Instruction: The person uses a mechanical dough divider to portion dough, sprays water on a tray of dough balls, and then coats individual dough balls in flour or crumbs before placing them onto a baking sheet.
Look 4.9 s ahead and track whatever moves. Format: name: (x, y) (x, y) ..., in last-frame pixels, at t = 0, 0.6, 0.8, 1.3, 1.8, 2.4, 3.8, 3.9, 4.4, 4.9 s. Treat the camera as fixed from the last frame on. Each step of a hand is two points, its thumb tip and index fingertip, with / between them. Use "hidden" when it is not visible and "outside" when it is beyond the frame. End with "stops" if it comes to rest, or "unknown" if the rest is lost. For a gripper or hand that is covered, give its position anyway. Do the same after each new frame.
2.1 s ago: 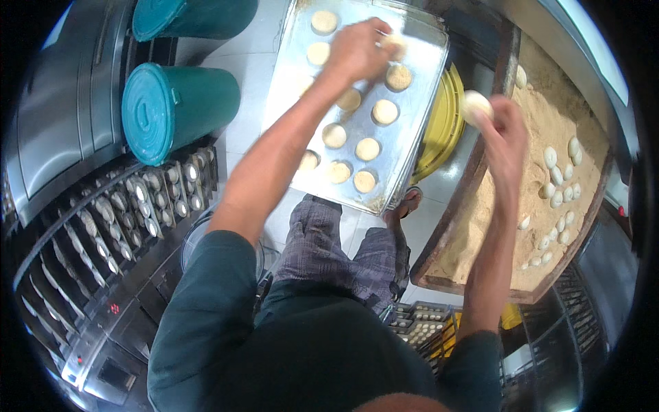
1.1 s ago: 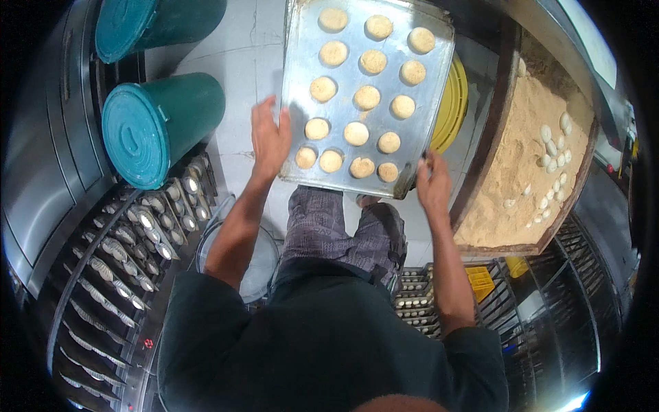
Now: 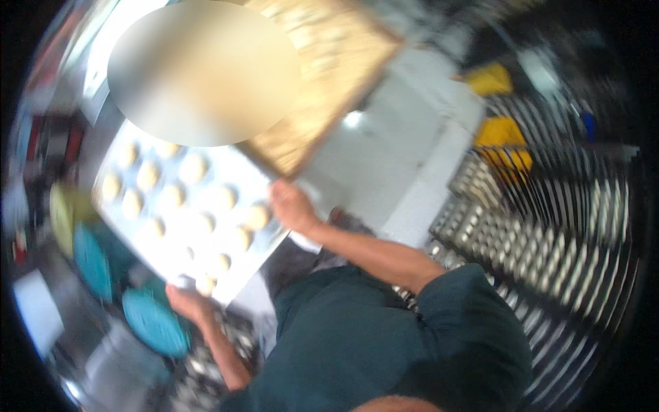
metal baking sheet: (185, 206) (452, 111) (497, 136) (541, 168) (483, 149) (472, 159) (482, 179) (484, 181) (484, 181) hidden
left hand: (177, 281)/(178, 277) (384, 102)/(379, 113) (465, 92)/(455, 96) (542, 113)/(533, 112) (482, 103)/(475, 102) (472, 128)/(466, 126) (473, 187)/(475, 188) (467, 182)/(467, 183) (456, 87)/(454, 76) (374, 189)/(364, 174)
right hand: (267, 191)/(270, 195) (486, 195)/(476, 194) (505, 210)/(496, 209) (529, 217)/(524, 211) (464, 179)/(459, 184) (460, 167)/(455, 171) (428, 206)/(418, 211) (431, 206)/(422, 211) (462, 196)/(459, 195) (439, 158)/(439, 153)

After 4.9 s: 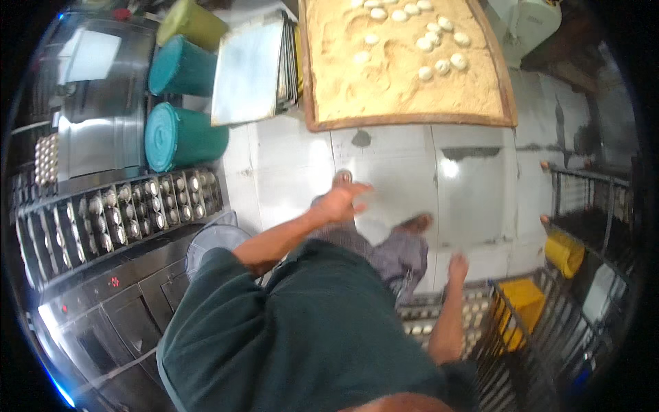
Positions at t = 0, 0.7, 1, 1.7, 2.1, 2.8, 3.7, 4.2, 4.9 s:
dough ball: (361, 59) (358, 72) (357, 78) (345, 56) (232, 108) (222, 110) stops
dough ball: (372, 39) (374, 43) (383, 67) (378, 44) (262, 100) (248, 110) (233, 114) stops
dough ball: hidden hidden hidden hidden hidden hidden (375, 3) (355, 47) (285, 78)
dough ball: hidden hidden hidden hidden hidden hidden (388, 24) (375, 48) (375, 50)
left hand: (362, 202)/(368, 183) (365, 68)/(372, 55) (356, 88)/(359, 72) (349, 64)/(346, 53) (233, 109)/(234, 105) (223, 110)/(224, 103) (381, 22)/(384, 16) (353, 57)/(360, 46) (358, 55)/(357, 49)
right hand: (453, 255)/(458, 253) (381, 48)/(375, 36) (387, 74)/(379, 65) (384, 50)/(385, 41) (262, 99)/(266, 89) (242, 109)/(246, 100) (395, 37)/(397, 27) (382, 69)/(383, 56) (391, 59)/(394, 50)

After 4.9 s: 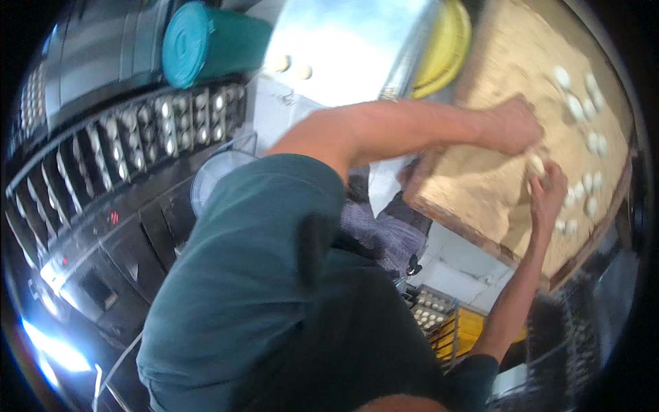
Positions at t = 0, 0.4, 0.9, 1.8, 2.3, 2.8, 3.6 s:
dough ball: (411, 97) (348, 83) (333, 86) hidden hidden (326, 83) (326, 83)
dough ball: (535, 166) (410, 114) (349, 96) hidden hidden hidden (353, 97)
dough ball: hidden hidden hidden hidden (518, 115) (424, 68) (299, 43)
dough ball: hidden hidden hidden (572, 100) (539, 148) (553, 138) (345, 60)
left hand: (516, 146)/(520, 133) (352, 87)/(351, 73) (335, 86)/(338, 79) (564, 90)/(573, 78) (511, 122)/(526, 109) (524, 105)/(528, 102) (303, 42)/(307, 33)
right hand: (536, 171)/(546, 163) (417, 125)/(430, 111) (358, 103)/(367, 92) (567, 112)/(578, 96) (539, 153)/(546, 138) (552, 142)/(561, 139) (353, 67)/(362, 57)

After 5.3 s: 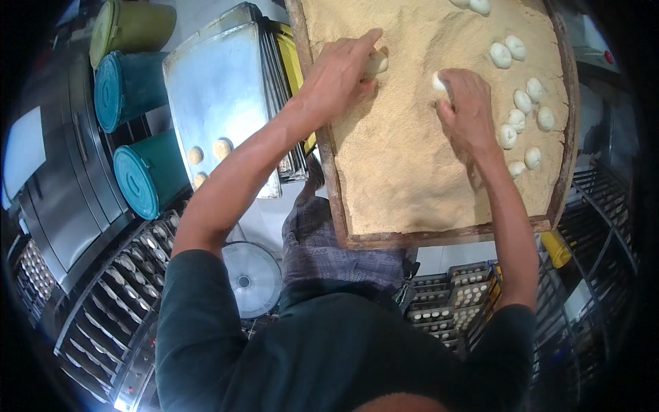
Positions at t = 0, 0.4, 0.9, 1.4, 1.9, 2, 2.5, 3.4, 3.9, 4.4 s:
dough ball: (377, 63) (362, 30) (235, 131) (195, 126) (189, 127) stops
dough ball: (441, 82) (441, 55) (369, 103) (254, 144) (248, 146) stops
dough ball: hidden hidden hidden hidden hidden hidden hidden (398, 52) (416, 72) (222, 119)
dough ball: hidden hidden hidden hidden hidden hidden (466, 10) (454, 79) (463, 89) (246, 129)
left hand: (371, 75)/(376, 31) (366, 35)/(361, 14) (248, 131)/(244, 115) (197, 124)/(199, 113) (200, 118)/(196, 104) (223, 106)/(217, 87) (453, 7)/(455, 1) (390, 32)/(388, 12) (408, 85)/(405, 61) (220, 121)/(219, 109)
right hand: (445, 92)/(442, 64) (452, 60)/(457, 45) (377, 108)/(382, 93) (261, 144)/(261, 131) (312, 105)/(319, 81) (406, 66)/(423, 42) (473, 15)/outside (460, 73)/(468, 58) (464, 91)/(471, 87) (253, 130)/(256, 114)

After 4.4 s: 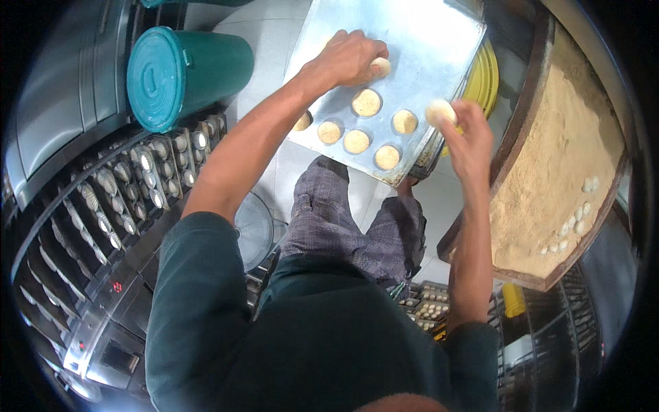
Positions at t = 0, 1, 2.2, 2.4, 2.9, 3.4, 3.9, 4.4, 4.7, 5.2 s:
dough ball: (440, 113) (416, 81) stops
dough ball: hidden hidden hidden (555, 185) (350, 26) (350, 15) stops
dough ball: hidden (590, 183) (558, 187) (559, 198) (413, 55) (389, 26) stops
dough ball: hidden hidden hidden hidden hidden hidden (568, 238) (549, 215) (535, 201) (549, 190)
dough ball: hidden hidden hidden hidden hidden hidden (568, 221) (558, 212) (546, 215) (552, 213)
left hand: (378, 68)/(380, 55) (559, 190)/(573, 186) (537, 161)/(541, 152) (545, 184)/(550, 172) (353, 24)/(349, 14) (351, 9)/outside (551, 229)/(559, 227) (539, 200)/(550, 200) (528, 200)/(541, 199) (550, 183)/(561, 172)
right hand: (443, 119)/(453, 106) (585, 187)/(596, 177) (556, 192)/(562, 186) (557, 201)/(563, 196) (418, 59)/(426, 46) (398, 39)/(410, 24) (562, 233)/(570, 228) (558, 217)/(560, 214) (543, 219)/(550, 212) (554, 214)/(560, 208)

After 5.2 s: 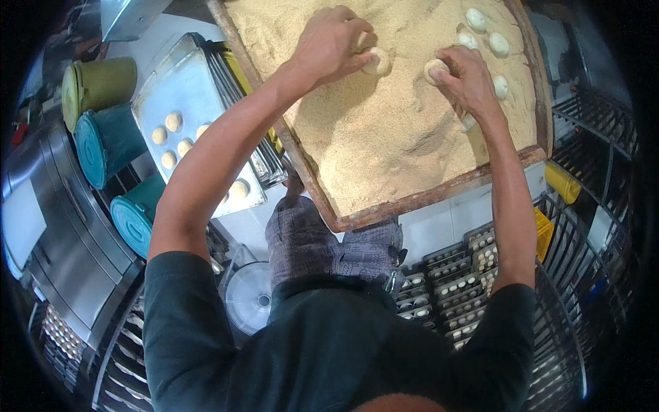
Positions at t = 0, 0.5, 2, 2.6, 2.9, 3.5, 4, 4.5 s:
dough ball: (376, 62) (357, 76) (148, 118) stops
dough ball: (436, 71) (444, 72) (190, 111) stops
dough ball: (467, 41) hidden (463, 41) (386, 99) (396, 64) (327, 68) (172, 94) (164, 103)
dough ball: (498, 44) hidden (490, 39) (437, 107) (453, 72) (404, 54) (184, 83) (179, 88)
left hand: (369, 55)/(368, 31) (352, 92)/(346, 67) (445, 52)/(457, 39) (377, 115)/(394, 91) (394, 46)/(394, 28) (319, 78)/(313, 60) (168, 92)/(167, 86) (169, 121)/(157, 106)
right hand: (435, 69)/(440, 54) (441, 73)/(449, 65) (488, 46)/(494, 31) (433, 121)/(436, 95) (452, 72)/(458, 56) (399, 62)/(412, 45) (187, 79)/(188, 62) (191, 115)/(191, 86)

